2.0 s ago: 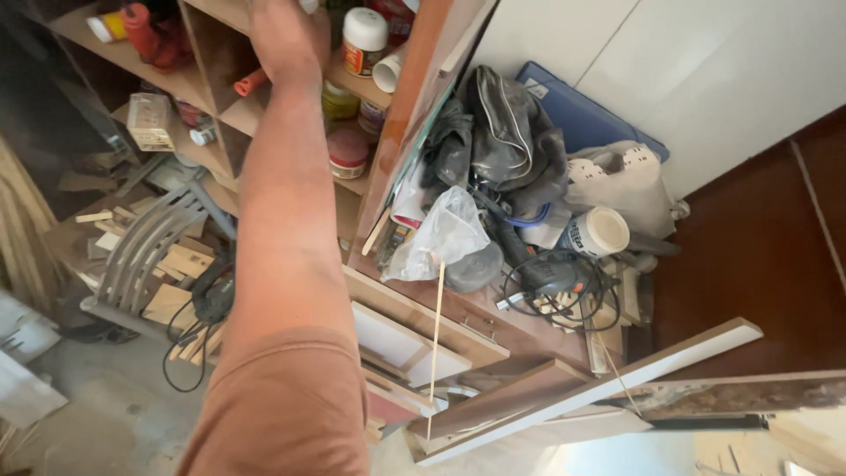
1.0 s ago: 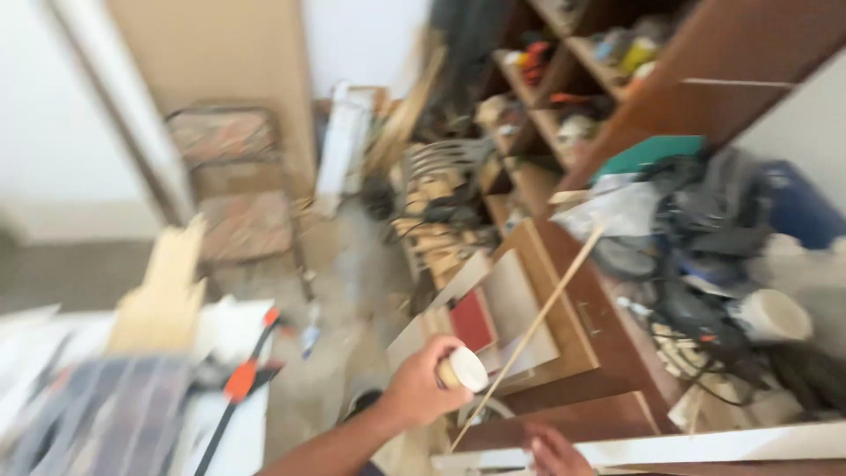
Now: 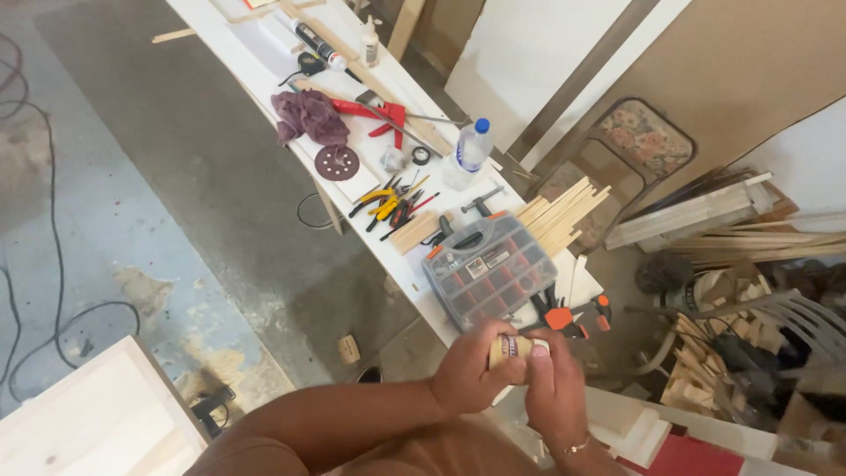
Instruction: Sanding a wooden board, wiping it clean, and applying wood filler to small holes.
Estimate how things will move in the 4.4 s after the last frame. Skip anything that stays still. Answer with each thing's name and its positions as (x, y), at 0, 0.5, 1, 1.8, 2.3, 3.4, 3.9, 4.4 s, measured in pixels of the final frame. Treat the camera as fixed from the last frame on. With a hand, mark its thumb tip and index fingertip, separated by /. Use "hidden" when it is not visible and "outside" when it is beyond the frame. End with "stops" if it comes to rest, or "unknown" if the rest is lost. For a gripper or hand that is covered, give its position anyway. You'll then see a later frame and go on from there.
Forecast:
small jar of yellow wood filler: (509, 350) (430, 305) (272, 273) (113, 219) (101, 156) outside outside outside
white jar lid: (539, 349) (444, 289) (289, 254) (122, 197) (111, 138) outside outside outside
left hand: (519, 360)/(513, 335) (417, 286)/(422, 296) (251, 243)/(284, 262) (71, 202)/(143, 197) (64, 142)/(124, 148) outside outside outside
right hand: (543, 350)/(528, 338) (444, 287)/(436, 274) (275, 247)/(250, 212) (300, 96)/(311, 100) (314, 91)/(313, 84) unknown

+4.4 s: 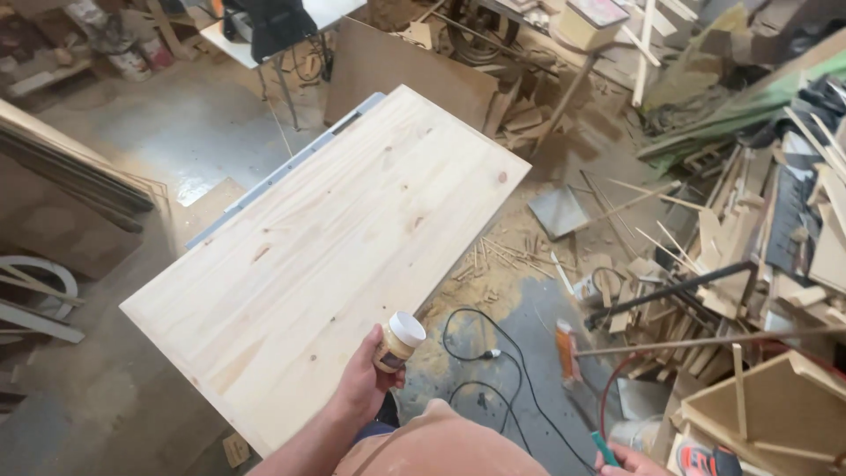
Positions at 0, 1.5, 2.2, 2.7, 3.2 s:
small jar of yellow wood filler: (394, 349) (372, 278) (336, 307) (346, 338) outside
white jar lid: (407, 329) (368, 259) (360, 266) (363, 293) outside
knife with teal handle: hidden (362, 248) (356, 232) (365, 268) (345, 291)
left hand: (379, 326)/(407, 333) (400, 280)/(362, 272) (373, 312)/(342, 283) (373, 348)/(352, 324) outside

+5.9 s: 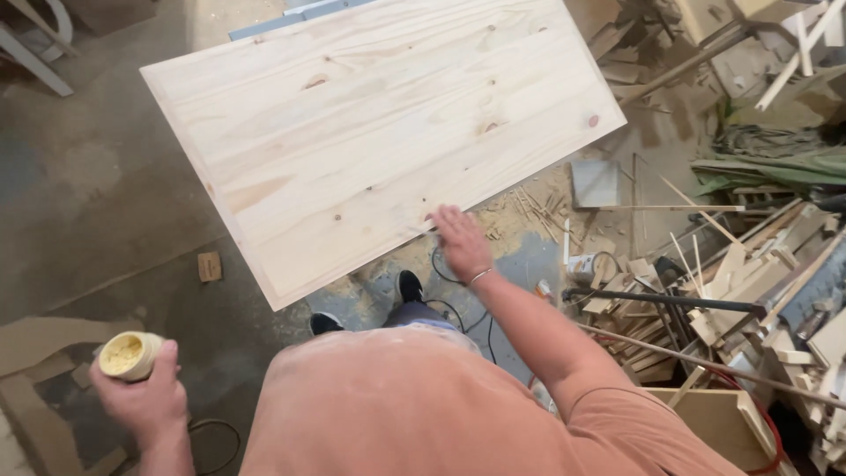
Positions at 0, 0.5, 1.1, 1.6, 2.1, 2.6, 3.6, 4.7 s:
small jar of yellow wood filler: (131, 357) (262, 301) (422, 248) (437, 241) (436, 241) (429, 236) (442, 234) (448, 239)
knife with teal handle: (434, 231) (447, 226) (476, 235) (485, 231) (478, 237) (477, 236) (487, 228) (490, 240)
left hand: (168, 342)/(120, 353) (298, 297)/(260, 293) (425, 257)/(409, 221) (428, 248)/(424, 215) (434, 246)/(426, 213) (431, 242)/(415, 210) (450, 244)/(428, 211) (451, 246)/(434, 214)
right hand: (441, 236)/(431, 214) (449, 233)/(443, 218) (499, 231)/(486, 230) (508, 226)/(490, 230) (505, 232)/(486, 234) (504, 231)/(486, 232) (509, 223)/(482, 221) (510, 234)/(491, 233)

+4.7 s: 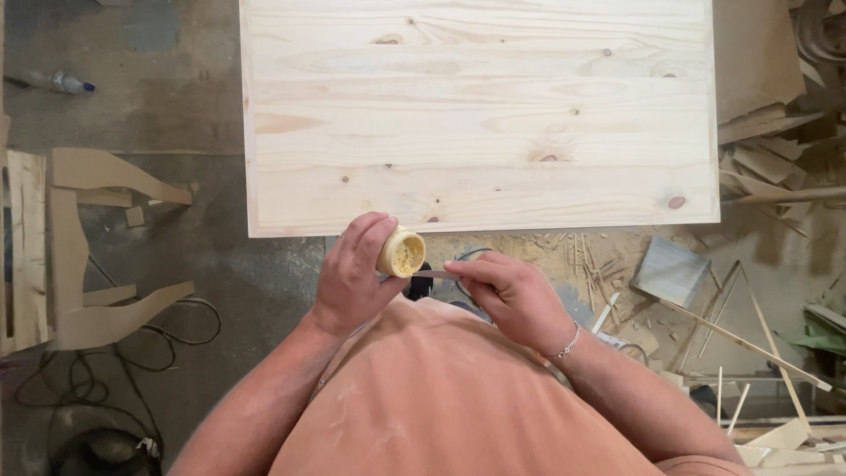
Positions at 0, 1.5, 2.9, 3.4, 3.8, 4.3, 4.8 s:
small jar of yellow wood filler: (402, 253) (384, 275) (383, 270) stops
knife with teal handle: (444, 275) (475, 233) stops
left hand: (406, 261)/(395, 221) (404, 293)/(377, 249) (405, 287)/(377, 243) (403, 288)/(376, 245) stops
right hand: (469, 279)/(448, 268) (486, 242)/(475, 234) (487, 239)/(473, 232) (485, 242)/(474, 237) (483, 243)/(474, 237) stops

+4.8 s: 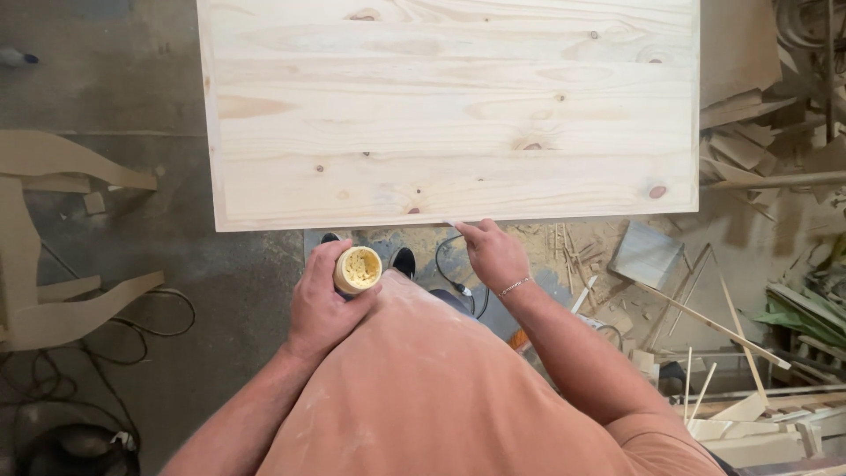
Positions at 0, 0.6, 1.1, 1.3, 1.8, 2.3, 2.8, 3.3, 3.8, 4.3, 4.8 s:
small jar of yellow wood filler: (357, 270) (359, 271) (359, 271) (360, 272) (362, 271) (385, 279) (394, 280) (403, 272) (406, 261) (424, 224) (449, 208)
knife with teal handle: (456, 225) (455, 221) (454, 223) (453, 224) (424, 254) (419, 291) (427, 302) (442, 306) (449, 282) (454, 244) (501, 213)
left hand: (380, 288)/(349, 243) (382, 287)/(351, 243) (379, 290)/(349, 242) (379, 290)/(351, 244) (379, 289)/(355, 246) (380, 296)/(386, 254) (392, 297)/(398, 255) (400, 292)/(409, 249) (410, 279)/(418, 236) (422, 238)/(435, 189) (461, 223)/(467, 173)
right hand: (467, 239)/(456, 229) (468, 233)/(456, 225) (466, 233)/(456, 228) (467, 237)/(456, 230) (444, 261)/(428, 255) (439, 291)/(430, 299) (444, 302)/(437, 306) (460, 309)/(448, 308) (468, 287)/(454, 283) (478, 249)/(459, 244) (511, 223)/(499, 206)

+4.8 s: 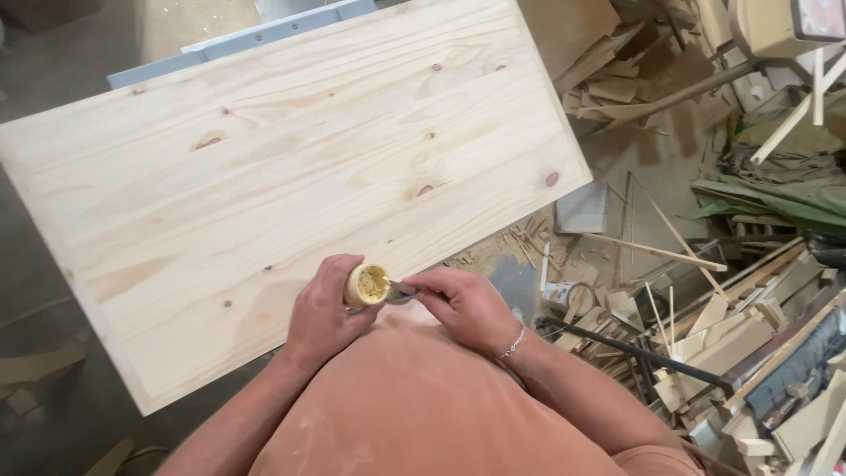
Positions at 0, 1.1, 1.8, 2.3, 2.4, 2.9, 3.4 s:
small jar of yellow wood filler: (366, 286) (403, 222) (413, 214) stops
knife with teal handle: (406, 290) (463, 223) (407, 202) (249, 98) (238, 88) (205, 76) (202, 77)
left hand: (378, 303)/(362, 258) (416, 231)/(389, 190) (227, 110)/(170, 75) (163, 115)/(102, 99) (163, 114)/(103, 100) (160, 117)/(99, 101) (158, 117)/(95, 100)
right hand: (418, 295)/(401, 283) (471, 228)/(458, 220) (410, 210)/(401, 203) (258, 105)/(250, 98) (249, 93)/(238, 85) (220, 83)/(206, 74) (224, 89)/(206, 77)

